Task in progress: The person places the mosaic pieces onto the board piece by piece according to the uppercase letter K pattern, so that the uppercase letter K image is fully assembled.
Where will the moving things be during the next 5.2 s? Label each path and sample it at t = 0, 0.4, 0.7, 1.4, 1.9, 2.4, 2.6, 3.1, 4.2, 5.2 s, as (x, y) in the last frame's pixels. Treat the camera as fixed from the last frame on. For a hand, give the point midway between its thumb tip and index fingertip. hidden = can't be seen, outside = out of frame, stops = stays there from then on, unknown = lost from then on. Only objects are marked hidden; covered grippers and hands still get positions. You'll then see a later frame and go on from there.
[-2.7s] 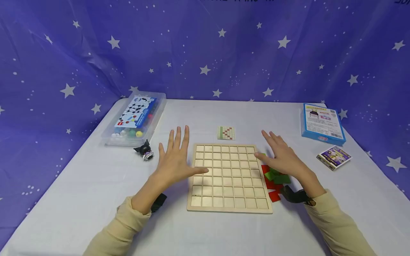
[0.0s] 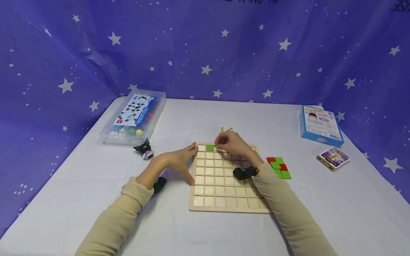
green square tile: (279, 161) (279, 161) (279, 161) (276, 148) (277, 149) (281, 141) (279, 143) (277, 136) (228, 139) (210, 154)
right hand: (216, 147) (245, 143) (276, 149) (275, 149) (276, 149) (278, 139) (276, 140) (276, 135) (227, 137) (209, 153)

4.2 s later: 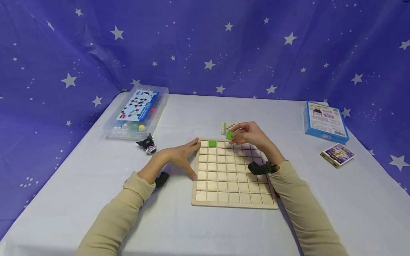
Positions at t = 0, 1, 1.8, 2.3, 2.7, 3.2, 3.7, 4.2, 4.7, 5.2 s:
green square tile: (231, 135) (213, 150) stops
green square tile: (278, 161) (278, 161) (278, 161) (278, 161) (278, 161) (278, 161) (278, 161) (280, 151) (277, 147) (264, 147)
right hand: (230, 133) (211, 149) (212, 150) (212, 151) (222, 148) (269, 153) (274, 160) (275, 152) (276, 145) (266, 145)

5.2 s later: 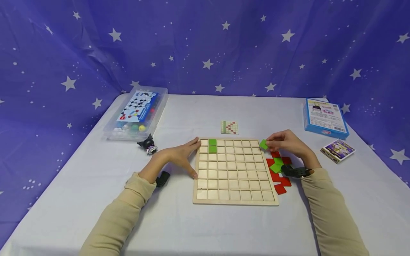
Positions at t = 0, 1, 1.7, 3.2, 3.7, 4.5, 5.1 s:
green square tile: (264, 145) (213, 153) stops
green square tile: (278, 161) (278, 161) (278, 161) (278, 161) (279, 162) (280, 154) (263, 148)
right hand: (266, 143) (213, 152) (212, 154) (282, 153) (279, 162) (280, 157) (263, 146)

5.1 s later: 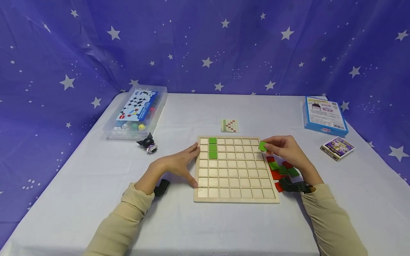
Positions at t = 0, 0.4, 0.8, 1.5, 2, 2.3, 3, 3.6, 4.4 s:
green square tile: (263, 146) (239, 153) (213, 159) (213, 163) stops
right hand: (263, 144) (238, 152) (214, 158) (211, 161) (212, 164) (216, 162) (266, 163) (280, 170) (279, 166)

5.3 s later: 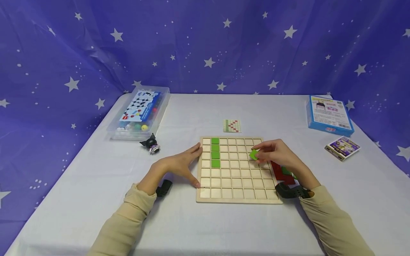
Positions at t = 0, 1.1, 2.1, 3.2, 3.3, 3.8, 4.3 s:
green square tile: (254, 154) (215, 171) stops
green square tile: (286, 171) (286, 171) (286, 171) (286, 169) (287, 165) (287, 162) (286, 157)
right hand: (254, 154) (216, 172) (247, 163) (286, 168) (288, 166) (286, 165) (285, 156)

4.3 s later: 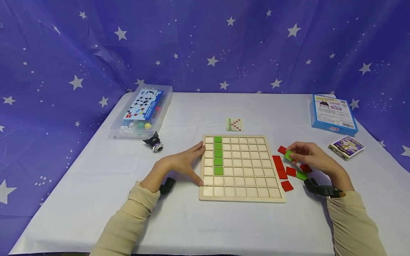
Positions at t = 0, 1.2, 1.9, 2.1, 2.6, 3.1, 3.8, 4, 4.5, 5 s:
green square tile: (290, 156) (219, 170) (218, 180) stops
right hand: (288, 155) (219, 170) (217, 180) (218, 179) (218, 180) (220, 179) (252, 170) (274, 166) (302, 171) (301, 174)

